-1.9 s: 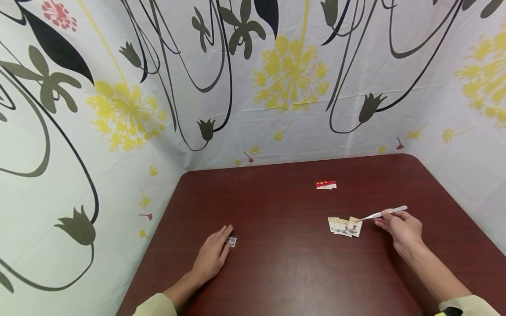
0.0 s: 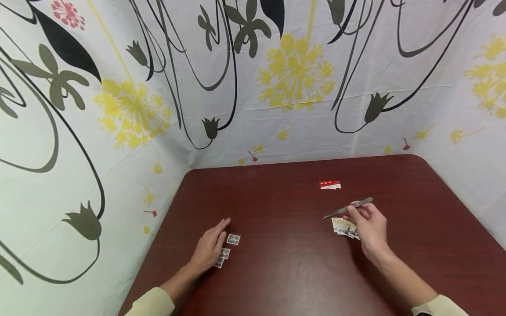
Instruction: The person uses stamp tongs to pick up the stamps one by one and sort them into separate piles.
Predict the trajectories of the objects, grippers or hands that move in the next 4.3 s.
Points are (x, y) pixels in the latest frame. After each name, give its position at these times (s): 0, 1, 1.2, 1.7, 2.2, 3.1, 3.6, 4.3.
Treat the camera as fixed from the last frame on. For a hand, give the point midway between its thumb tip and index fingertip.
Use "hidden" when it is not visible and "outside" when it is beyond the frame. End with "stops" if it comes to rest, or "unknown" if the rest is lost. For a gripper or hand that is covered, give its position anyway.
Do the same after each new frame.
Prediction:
metal stamp tongs: (349, 208) (314, 212) (308, 210) (286, 206) (267, 211) (262, 213) stops
small grey stamp: (233, 239) (238, 235) (240, 231) (242, 228) (242, 228) (242, 228) (242, 224) (240, 223)
small grey stamp: (225, 253) (231, 250) (235, 246) (238, 244) stops
small grey stamp: (219, 262) (226, 259) (231, 255) (234, 252) stops
left hand: (232, 227) (235, 244) (238, 241) (241, 236) stops
right hand: (354, 205) (318, 208) (312, 207) (292, 204) (272, 208) (267, 212) stops

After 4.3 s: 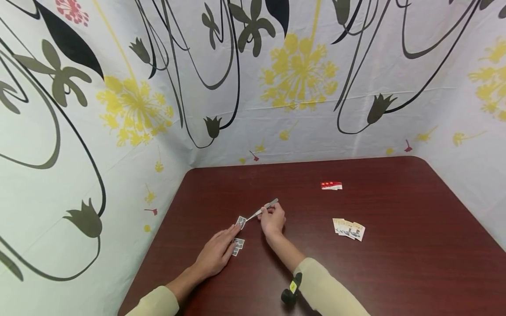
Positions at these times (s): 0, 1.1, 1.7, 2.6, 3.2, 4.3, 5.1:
metal stamp tongs: (263, 210) (263, 205) (270, 189) (265, 179) (264, 180) (259, 226) (256, 220)
small grey stamp: (241, 222) (241, 219) (249, 202) (246, 192) stops
right hand: (268, 208) (269, 203) (276, 186) (271, 178) (267, 180) (263, 224) (261, 218)

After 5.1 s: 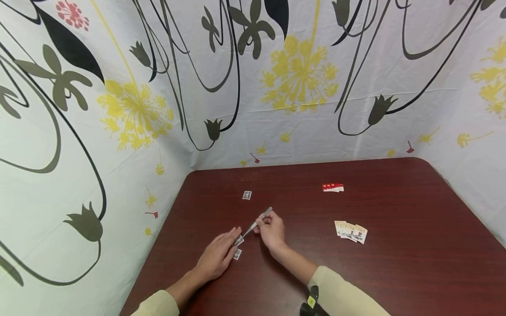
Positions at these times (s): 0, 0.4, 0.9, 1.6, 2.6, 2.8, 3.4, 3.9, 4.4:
metal stamp tongs: (257, 223) (258, 218) (260, 217) (262, 222) (258, 229) (262, 228) (268, 223) (269, 219) (266, 223)
small grey stamp: (239, 241) (239, 239) (241, 237) (242, 238) (242, 236) stops
right hand: (262, 220) (263, 216) (266, 214) (267, 219) (264, 227) (267, 226) (273, 221) (275, 217) (271, 221)

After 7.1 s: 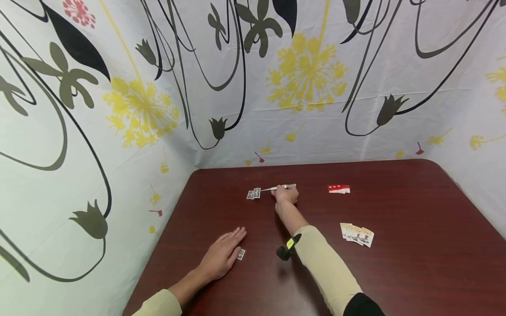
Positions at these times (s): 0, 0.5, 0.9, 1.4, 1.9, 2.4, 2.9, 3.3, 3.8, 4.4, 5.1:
metal stamp tongs: (278, 188) (277, 189) (278, 194) (267, 221) (263, 237) (260, 237) (261, 234) (262, 230) (259, 234) (264, 227) (265, 229)
right hand: (284, 186) (284, 186) (284, 191) (273, 217) (268, 233) (265, 235) (265, 232) (267, 228) (266, 230) (269, 225) (269, 227)

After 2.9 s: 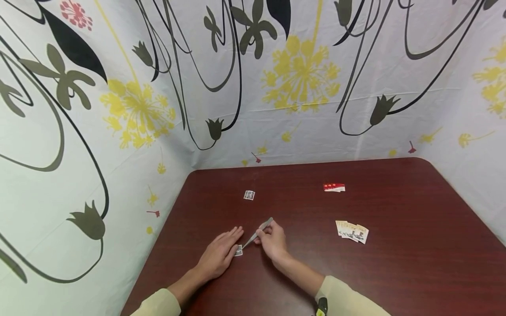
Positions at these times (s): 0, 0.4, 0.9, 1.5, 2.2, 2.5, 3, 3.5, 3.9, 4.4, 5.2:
metal stamp tongs: (258, 233) (259, 229) (256, 233) (261, 226) (262, 227) (263, 225) (273, 208) (276, 191) (276, 190) (275, 190) (286, 189)
small grey stamp: (238, 250) (240, 247) (239, 247) (241, 244) (242, 245) (244, 243) (253, 223) (254, 199) (255, 194) stops
right hand: (262, 230) (263, 226) (263, 229) (265, 223) (266, 225) (268, 223) (277, 207) (281, 190) (282, 189) (282, 188) (293, 186)

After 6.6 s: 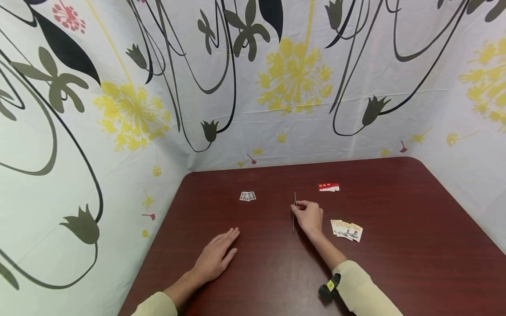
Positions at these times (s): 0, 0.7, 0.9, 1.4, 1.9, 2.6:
right hand: (298, 204) (298, 206) (299, 206) (301, 207) (318, 209) (354, 216)

